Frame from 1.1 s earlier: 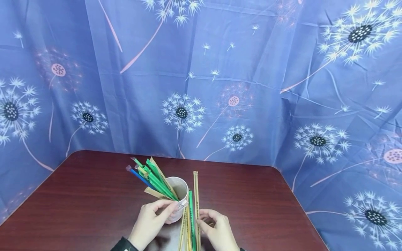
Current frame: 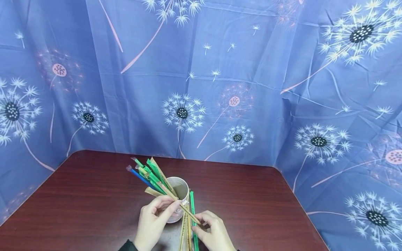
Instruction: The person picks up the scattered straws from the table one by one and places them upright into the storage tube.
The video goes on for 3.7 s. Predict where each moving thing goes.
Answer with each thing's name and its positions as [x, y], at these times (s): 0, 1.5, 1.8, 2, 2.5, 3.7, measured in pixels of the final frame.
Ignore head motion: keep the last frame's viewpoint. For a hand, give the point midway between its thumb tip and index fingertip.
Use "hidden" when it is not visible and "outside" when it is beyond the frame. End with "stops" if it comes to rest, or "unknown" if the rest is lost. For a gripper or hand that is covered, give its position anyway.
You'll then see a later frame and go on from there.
brown paper-wrapped straw: [180, 204] [150, 188] [157, 190] [161, 191] stops
green paper-wrapped straw: [194, 223] [198, 220] [199, 221] [199, 221] [199, 221] [199, 209]
left hand: [180, 202] [149, 189] unknown
right hand: [194, 224] [203, 238] [204, 237] [204, 236] [204, 236] [203, 225]

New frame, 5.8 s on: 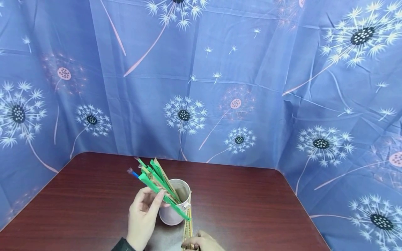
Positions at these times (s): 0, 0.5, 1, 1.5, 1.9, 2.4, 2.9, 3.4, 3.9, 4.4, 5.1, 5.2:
green paper-wrapped straw: [165, 198] [154, 193] [150, 191] [156, 195] [160, 194] [162, 195] [160, 191] stops
brown paper-wrapped straw: [189, 229] [189, 229] [189, 229] [189, 229] [189, 229] [194, 224] [198, 208] [189, 207] [185, 213] [177, 206] [157, 193] [160, 194]
yellow straw: [192, 223] [192, 223] [194, 221] [197, 217] [202, 217] [204, 219] [204, 219] [204, 219] [204, 219] [204, 218] [201, 219] [200, 219]
left hand: [164, 191] [153, 192] [146, 190] [156, 193] [163, 194] [168, 198] [171, 202] [191, 207] [189, 207] [177, 198] [159, 193] [161, 195]
right hand: [186, 250] [194, 250] [197, 246] [200, 244] [202, 246] [204, 246] [202, 238] [192, 240] [189, 244] [200, 238] [205, 238] [205, 238]

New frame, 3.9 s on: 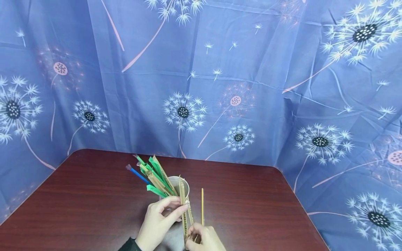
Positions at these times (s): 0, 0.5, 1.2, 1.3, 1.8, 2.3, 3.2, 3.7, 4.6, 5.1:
brown paper-wrapped straw: [184, 211] [176, 205] [156, 192] [159, 193] [164, 194] [163, 195] [161, 194] [161, 194] [161, 194] hidden
yellow straw: [203, 216] [203, 216] [200, 216] [199, 216] [198, 217] [196, 218] [197, 217] [198, 205] [182, 206] [172, 201]
left hand: [188, 205] [176, 196] [158, 191] [161, 193] [170, 196] [170, 199] [168, 199] [177, 203] [187, 204] [170, 194]
right hand: [188, 242] [199, 235] [204, 235] [204, 235] [203, 235] [203, 236] [204, 238] [203, 228] [192, 231] unknown

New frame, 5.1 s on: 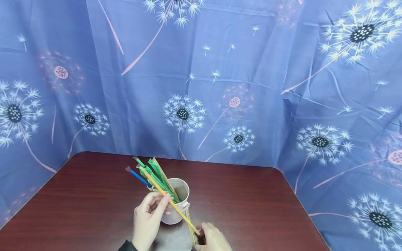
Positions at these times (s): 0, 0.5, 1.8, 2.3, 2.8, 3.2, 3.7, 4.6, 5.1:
yellow straw: [171, 202] [142, 189] [160, 193] [161, 195] [157, 192] stops
brown paper-wrapped straw: [192, 231] [192, 231] [194, 226] [197, 215] [196, 207] [186, 210] [179, 208] [151, 188] [137, 184]
left hand: [169, 196] [138, 187] [167, 196] [168, 199] [178, 206] [184, 203] [182, 202] [145, 184] [134, 180]

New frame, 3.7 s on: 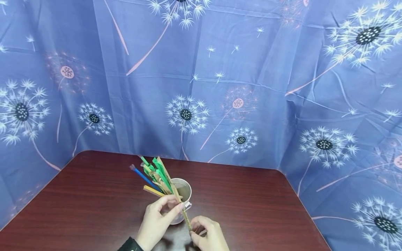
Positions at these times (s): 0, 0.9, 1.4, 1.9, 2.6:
brown paper-wrapped straw: [182, 208] [155, 188] [142, 184] [156, 190] hidden
left hand: [184, 202] [149, 183] [137, 179] [158, 188] unknown
right hand: [192, 231] [184, 203] [181, 194] [181, 195] unknown

